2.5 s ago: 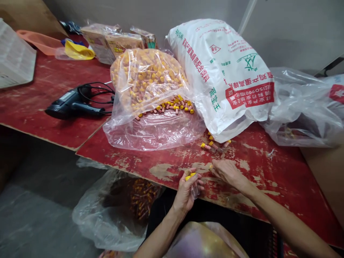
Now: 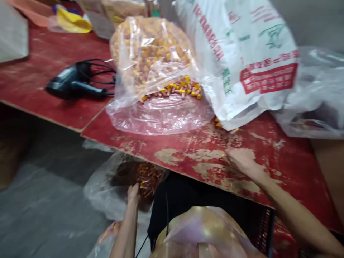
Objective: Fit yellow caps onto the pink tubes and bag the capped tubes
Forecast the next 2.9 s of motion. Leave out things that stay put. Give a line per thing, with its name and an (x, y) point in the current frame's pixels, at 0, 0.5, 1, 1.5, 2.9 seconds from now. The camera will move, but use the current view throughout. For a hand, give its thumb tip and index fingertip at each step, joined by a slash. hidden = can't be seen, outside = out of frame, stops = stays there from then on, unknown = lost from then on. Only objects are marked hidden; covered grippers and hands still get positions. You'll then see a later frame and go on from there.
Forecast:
pink tube with yellow cap: hidden (208, 161) (200, 168) (199, 167) hidden
left hand: (144, 179)/(142, 178) (205, 164)/(204, 159) (205, 164)/(202, 161) (204, 162)/(202, 156) (152, 173)/(151, 174)
right hand: (226, 155)/(231, 159) (213, 162)/(207, 161) (233, 130)/(235, 132) (228, 155)/(229, 158) (221, 154)/(223, 158)

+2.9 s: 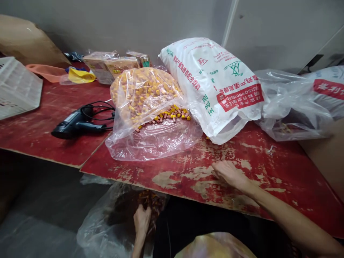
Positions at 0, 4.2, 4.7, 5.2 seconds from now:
left hand: (151, 202)/(151, 205) (147, 132)/(149, 131) (157, 132)/(155, 133) (167, 152)/(167, 148)

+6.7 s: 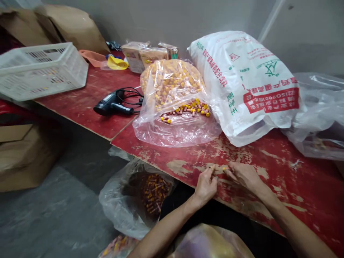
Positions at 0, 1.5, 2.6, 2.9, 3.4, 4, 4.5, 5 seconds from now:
pink tube with yellow cap: (221, 169) (227, 150) stops
pink tube with yellow cap: hidden (205, 160) (219, 169) hidden hidden hidden hidden hidden
pink tube with yellow cap: hidden (168, 118) (168, 118) (169, 117) (181, 123) (218, 156) (230, 173) (222, 177)
left hand: (215, 178)/(219, 165) (208, 159)/(205, 156) (218, 170)/(222, 167) (175, 127)/(177, 124) (183, 127)/(180, 123) (215, 159)/(218, 156) (228, 174)/(226, 169) (224, 181)/(231, 174)
right hand: (225, 170)/(229, 174) (240, 129)/(242, 125) (221, 170)/(220, 171) (221, 159)/(223, 162) (243, 139)/(239, 137) (257, 124)/(257, 123) (232, 178)/(229, 171) (225, 174)/(223, 176)

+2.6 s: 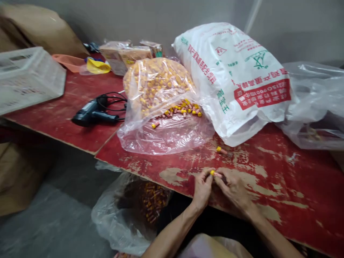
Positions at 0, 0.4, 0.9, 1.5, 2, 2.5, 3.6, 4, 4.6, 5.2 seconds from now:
pink tube with yellow cap: (155, 125) (155, 124) (169, 129) (213, 161) (227, 177) (218, 182) (211, 157) stops
pink tube with yellow cap: hidden hidden hidden hidden hidden hidden hidden (174, 118) (216, 165) (217, 170)
left hand: (214, 176)/(218, 172) (164, 133)/(167, 129) (172, 133)/(169, 129) (210, 163)/(212, 160) (225, 180)/(222, 174) (221, 187)/(228, 178) (184, 114)/(186, 110) (179, 118)/(178, 120) (215, 163)/(208, 160) (217, 172)/(210, 167)
right hand: (216, 175)/(216, 176) (217, 162)/(218, 164) (237, 138)/(233, 136) (250, 121)/(250, 119) (228, 183)/(225, 175) (221, 178)/(220, 180) (246, 123)/(244, 121) (242, 122)/(243, 119) (227, 173)/(223, 167) (246, 170)/(248, 161)

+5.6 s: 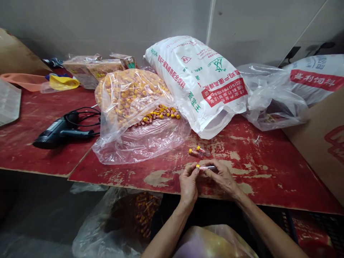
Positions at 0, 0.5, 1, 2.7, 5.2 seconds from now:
pink tube with yellow cap: hidden hidden hidden (178, 158) (210, 158)
left hand: (200, 168)/(197, 165) (199, 172)/(202, 168) (172, 154)/(173, 149) (178, 157)/(176, 155) (185, 167)/(187, 157)
right hand: (205, 170)/(204, 167) (204, 172)/(200, 170) (196, 171)/(191, 172) unknown

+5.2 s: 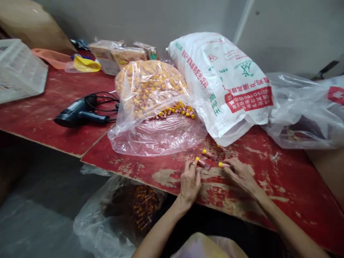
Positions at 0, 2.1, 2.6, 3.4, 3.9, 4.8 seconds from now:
pink tube with yellow cap: (224, 166) (217, 147) stops
pink tube with yellow cap: hidden (193, 157) (210, 168) (214, 180) (217, 181) (196, 180)
left hand: (198, 170)/(200, 159) (191, 159)/(189, 155) (209, 170)/(204, 164) (209, 180)/(210, 175) (215, 186)/(219, 179) (199, 175)/(197, 171)
right hand: (225, 166)/(223, 164) (224, 126)/(227, 124) (226, 176)/(220, 169) (217, 184)/(213, 177) (218, 182)/(215, 181) (208, 180)/(202, 172)

